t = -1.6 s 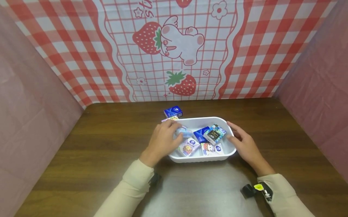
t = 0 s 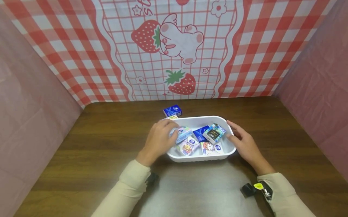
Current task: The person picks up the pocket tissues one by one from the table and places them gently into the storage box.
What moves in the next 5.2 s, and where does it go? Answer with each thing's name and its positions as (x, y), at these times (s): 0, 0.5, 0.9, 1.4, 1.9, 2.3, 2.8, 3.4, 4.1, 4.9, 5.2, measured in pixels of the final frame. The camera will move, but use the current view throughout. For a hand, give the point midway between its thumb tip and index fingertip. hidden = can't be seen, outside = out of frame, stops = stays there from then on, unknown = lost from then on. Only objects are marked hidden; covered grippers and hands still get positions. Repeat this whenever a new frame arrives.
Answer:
purple cartoon tissue pack: (171, 118) (171, 118) (171, 118) (171, 118) (171, 118) (171, 118) (171, 118) (171, 118) (171, 119) (167, 122) (166, 123)
left hand: (181, 129) (175, 126) (170, 123) (168, 122) (167, 121) (170, 122) stops

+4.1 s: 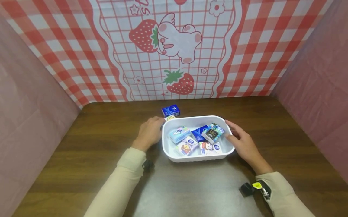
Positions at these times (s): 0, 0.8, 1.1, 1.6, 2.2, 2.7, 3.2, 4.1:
purple cartoon tissue pack: (169, 119) (165, 122) (164, 123) (163, 124) (161, 125) stops
left hand: (169, 125) (168, 125) (168, 125) (167, 126) (165, 127) (164, 126) (163, 125) (160, 123)

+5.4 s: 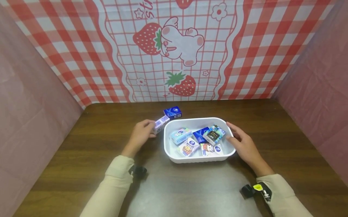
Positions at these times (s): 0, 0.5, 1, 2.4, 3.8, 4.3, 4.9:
purple cartoon tissue pack: (161, 124) (161, 124) (160, 123) (164, 123) (173, 125) (176, 125) (179, 126)
left hand: (159, 123) (159, 124) (157, 123) (161, 123) (169, 125) (172, 125) (175, 126)

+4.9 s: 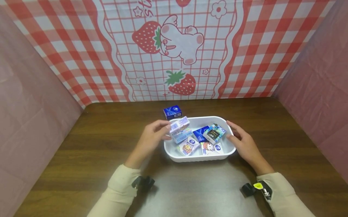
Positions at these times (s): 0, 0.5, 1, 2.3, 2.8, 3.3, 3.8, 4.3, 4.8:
purple cartoon tissue pack: (179, 125) (182, 127) (185, 129) (192, 135) (194, 138) (195, 140) (196, 145) stops
left hand: (175, 125) (178, 127) (180, 129) (188, 134) (189, 136) (191, 138) (193, 142) (195, 143) (195, 144)

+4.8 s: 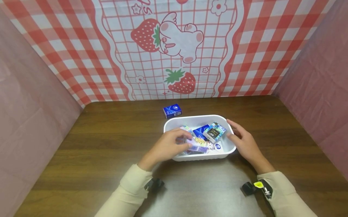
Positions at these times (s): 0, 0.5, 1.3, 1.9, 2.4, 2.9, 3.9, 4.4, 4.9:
left hand: (195, 143) (195, 143) (189, 135) (175, 121) (168, 115) (166, 113) (172, 112) (173, 114) (172, 116)

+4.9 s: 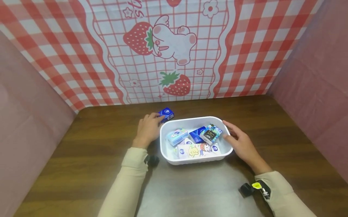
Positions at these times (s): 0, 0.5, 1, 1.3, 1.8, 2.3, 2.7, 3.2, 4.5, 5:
dark blue tissue pack: (165, 115) (161, 116) (161, 116) (160, 116) (160, 116) (159, 118) (157, 115) (157, 116) (164, 117) (166, 118)
left hand: (168, 119) (162, 119) (163, 116) (164, 117) (164, 118) (161, 117) (159, 116) (159, 116) (163, 116) (166, 118)

